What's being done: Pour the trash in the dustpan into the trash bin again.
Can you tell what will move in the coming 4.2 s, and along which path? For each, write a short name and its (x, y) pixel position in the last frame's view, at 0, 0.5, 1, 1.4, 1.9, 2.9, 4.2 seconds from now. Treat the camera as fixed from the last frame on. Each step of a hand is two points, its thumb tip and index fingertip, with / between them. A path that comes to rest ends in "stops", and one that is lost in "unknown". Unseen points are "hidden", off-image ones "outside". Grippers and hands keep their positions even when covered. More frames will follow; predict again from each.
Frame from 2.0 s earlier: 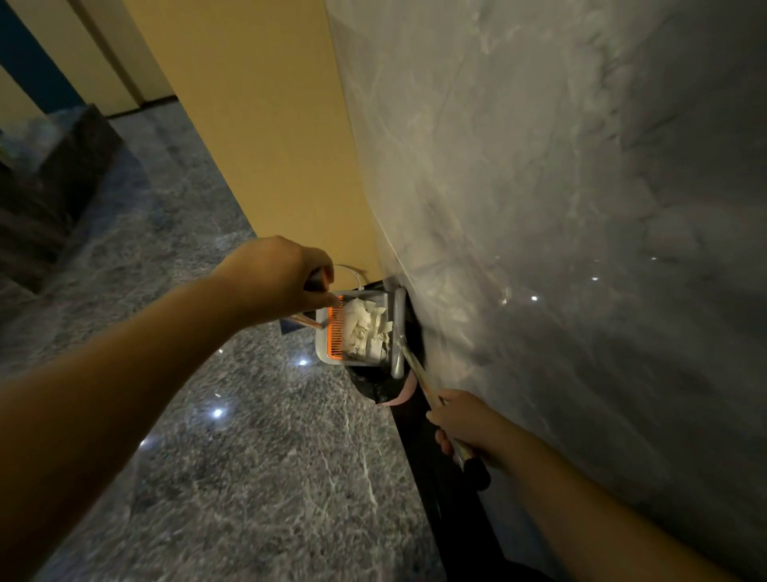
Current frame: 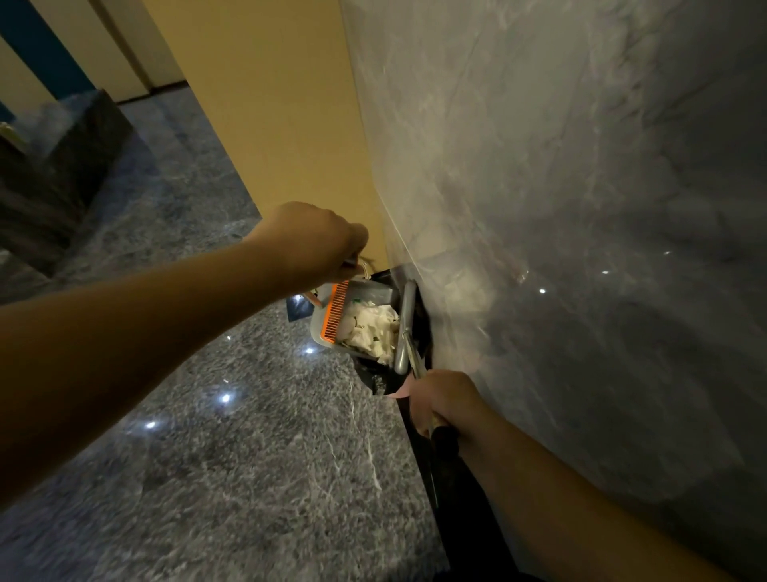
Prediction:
grey dustpan with orange comb: hidden (351, 318) (349, 317) (350, 315) (347, 316) (344, 327) (338, 337)
grey broom with metal handle: (415, 358) (416, 356) (411, 355) (410, 354) (405, 354) (393, 358) (382, 356)
pile of white paper scraps: hidden (369, 330) (372, 332) (372, 329) (370, 335) (381, 352) hidden
right hand: (416, 400)/(410, 382) (418, 391)/(411, 388) (412, 392)/(409, 382) (410, 383)/(415, 368) (400, 387)/(405, 366) (384, 394)/(389, 373) (384, 398)/(388, 369)

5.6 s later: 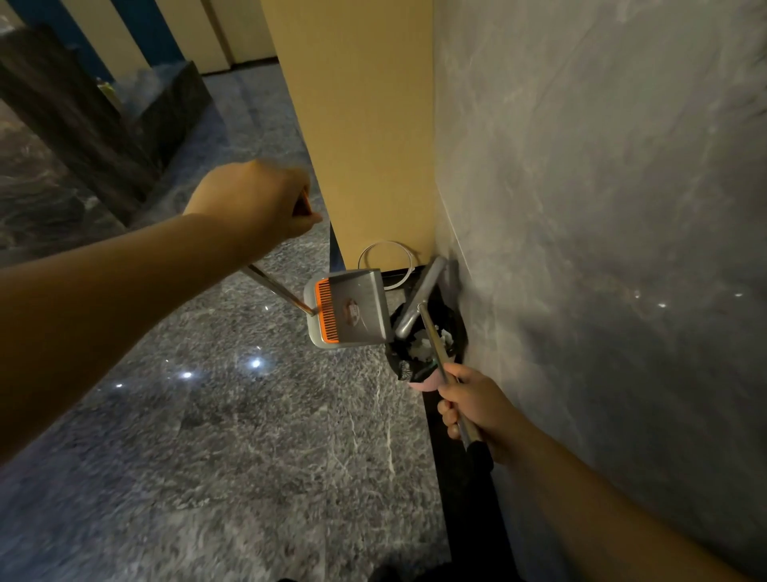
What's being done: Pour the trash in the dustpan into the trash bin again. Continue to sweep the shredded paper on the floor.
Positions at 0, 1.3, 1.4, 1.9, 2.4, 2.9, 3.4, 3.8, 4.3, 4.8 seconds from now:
grey dustpan with orange comb: (348, 310) outside outside outside outside hidden hidden hidden hidden hidden
grey broom with metal handle: (439, 348) (108, 542) (84, 572) outside outside outside outside hidden hidden hidden
left hand: (318, 212)/(295, 195) outside outside outside outside unknown
right hand: (439, 390)/(433, 371) (145, 566)/(141, 540) outside/(121, 567) outside outside outside outside outside unknown

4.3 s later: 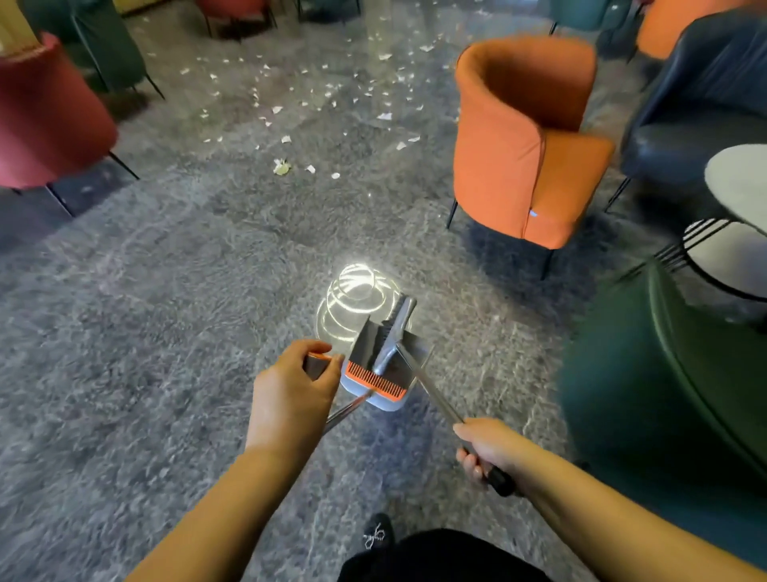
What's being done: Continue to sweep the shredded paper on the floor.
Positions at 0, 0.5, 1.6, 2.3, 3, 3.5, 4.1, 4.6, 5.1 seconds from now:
grey dustpan with orange comb: (383, 366) (384, 188) (350, 48) (375, 4) outside outside outside outside outside
grey broom with metal handle: (427, 383) (409, 229) (369, 104) (390, 49) (423, 25) (461, 11) outside outside outside
left hand: (337, 357)/(328, 352) (349, 182)/(344, 177) (330, 39)/(327, 37) outside outside outside outside outside outside
right hand: (456, 429)/(450, 436) (419, 261)/(409, 252) (382, 113)/(381, 118) (397, 57)/(399, 60) (424, 32)/(428, 36) (462, 17)/(465, 21) (478, 1)/(481, 6) outside outside

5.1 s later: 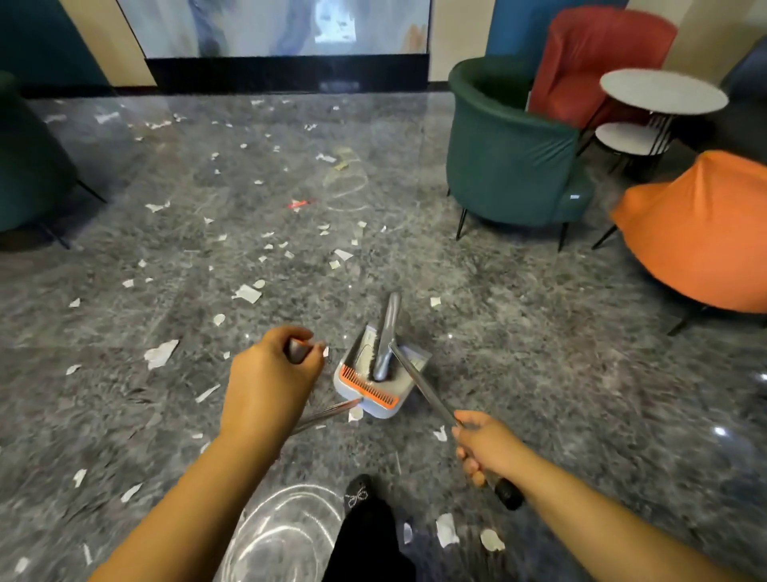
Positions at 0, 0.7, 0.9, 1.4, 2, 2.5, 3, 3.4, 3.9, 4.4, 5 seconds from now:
grey dustpan with orange comb: (378, 376) (331, 167) (335, 130) (334, 75) (349, 38) (351, 10) (335, 11) (324, 19) (307, 23) (298, 24) (294, 21)
grey broom with metal handle: (423, 385) (365, 208) (364, 172) (357, 113) (366, 64) (364, 37) (348, 25) (345, 20) (338, 25) (334, 33) (315, 35)
left hand: (316, 346)/(310, 339) (295, 155)/(291, 151) (306, 118)/(302, 115) (310, 65)/(306, 62) (331, 31)/(328, 28) (333, 7)/(331, 3) (319, 3)/(316, 3) (307, 11)/(305, 11) (291, 15)/(290, 16) (283, 15)/(280, 17) (281, 15)/(278, 18)
right hand: (455, 430)/(452, 412) (382, 228)/(384, 227) (381, 186)/(382, 186) (371, 123)/(371, 125) (376, 76)/(372, 71) (375, 44)/(372, 42) (359, 31)/(355, 28) (354, 23)/(351, 23) (348, 26)/(345, 26) (342, 30)/(342, 36) (324, 33)/(324, 35)

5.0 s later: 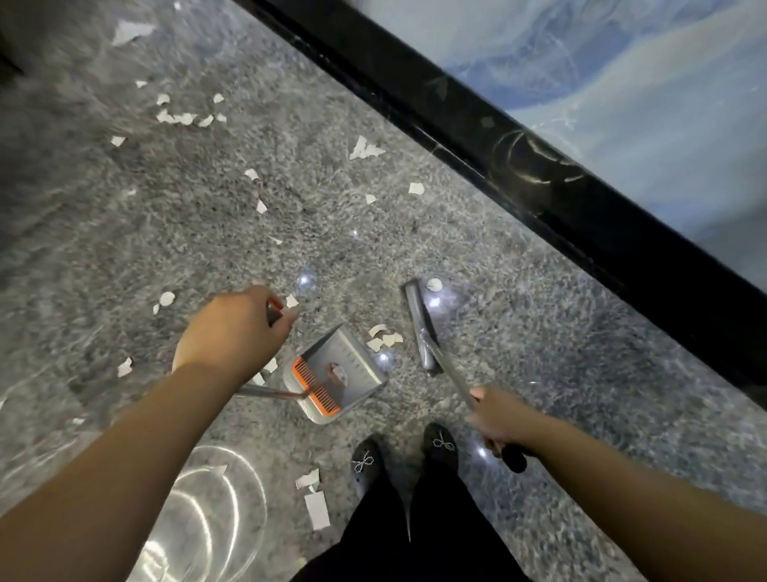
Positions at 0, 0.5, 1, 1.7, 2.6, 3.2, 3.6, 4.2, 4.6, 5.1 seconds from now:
grey dustpan with orange comb: (336, 374) (330, 377) (309, 385) (295, 386) (314, 375) (438, 244) (454, 221) (406, 153) (355, 101) (351, 52)
grey broom with metal handle: (447, 365) (390, 385) (398, 374) (388, 354) (416, 337) (514, 248) (485, 248) (459, 161) (462, 110) (455, 64)
left hand: (296, 306)/(277, 310) (315, 313)/(296, 313) (273, 336)/(254, 345) (280, 329)/(262, 336) (285, 316)/(269, 318) (419, 194)/(400, 203) (432, 162)/(413, 173) (357, 105)/(344, 117) (321, 50)/(309, 60) outside/(307, 5)
right hand: (474, 413)/(470, 415) (436, 425)/(421, 402) (440, 426)/(433, 402) (415, 396)/(413, 408) (450, 394)/(449, 408) (542, 274)/(538, 273) (529, 264)/(518, 264) (498, 183)/(491, 181) (493, 129)/(488, 131) (482, 71)/(476, 79)

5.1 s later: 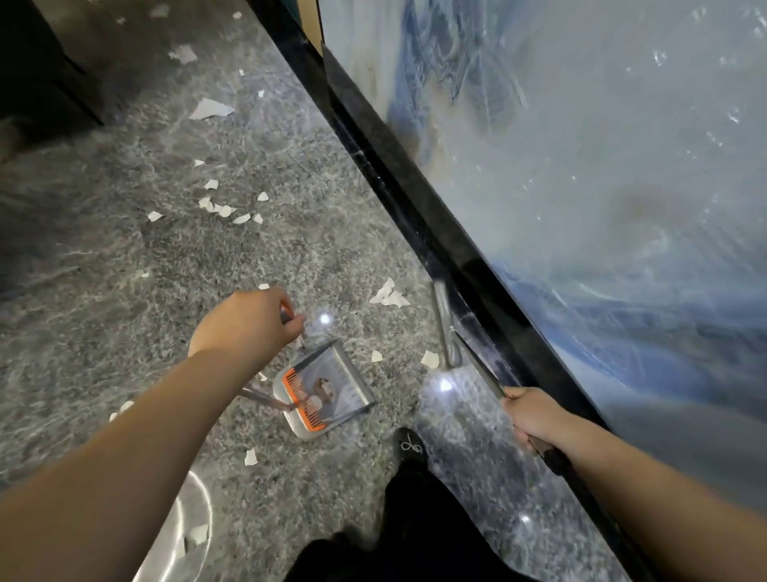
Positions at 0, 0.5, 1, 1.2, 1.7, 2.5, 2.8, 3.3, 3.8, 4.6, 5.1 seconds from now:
grey dustpan with orange comb: (322, 390) (309, 370) (259, 398) (231, 399) (225, 355) (192, 344) (164, 371) (146, 404) (87, 460) (72, 341) (70, 323)
grey broom with metal handle: (478, 364) (385, 386) (358, 384) (357, 359) (382, 262) (310, 267) (287, 289) (238, 376) (214, 380) (195, 241) (169, 284)
left hand: (302, 312)/(287, 315) (290, 307)/(278, 311) (200, 354)/(190, 362) (168, 359)/(153, 371) (152, 314)/(144, 328) (96, 344)/(92, 362) (80, 366)/(75, 385) (66, 390)/(61, 406) outside (12, 313)/(8, 335) outside
right hand: (507, 401)/(501, 389) (426, 407)/(418, 394) (396, 407)/(395, 394) (384, 384)/(386, 368) (405, 277)/(409, 282) (337, 274)/(341, 279) (316, 288)/(314, 288) (269, 358)/(262, 359) (248, 368)/(246, 360) (215, 241)/(230, 245) (202, 270)/(208, 276)

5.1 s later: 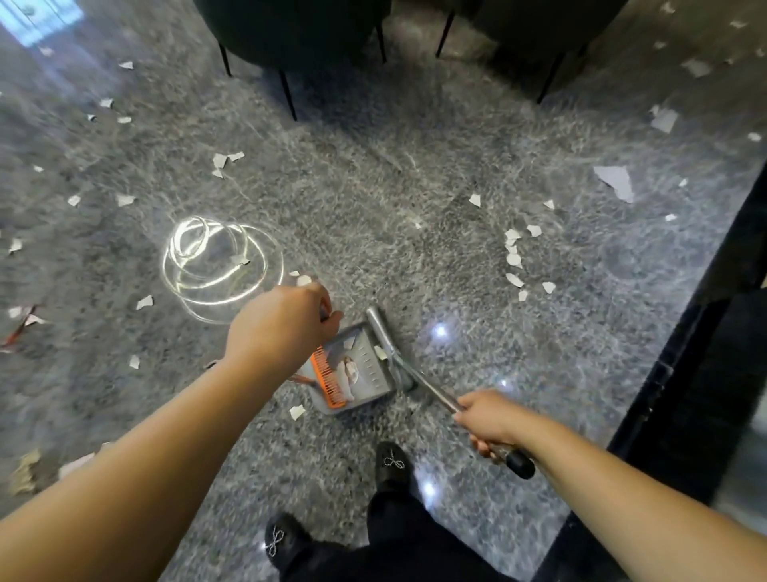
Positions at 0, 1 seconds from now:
grey dustpan with orange comb: (349, 370) (52, 559)
grey broom with metal handle: (425, 380) (272, 415)
left hand: (339, 306)/(321, 305) outside
right hand: (456, 414)/(452, 421) (308, 438)/(301, 446)

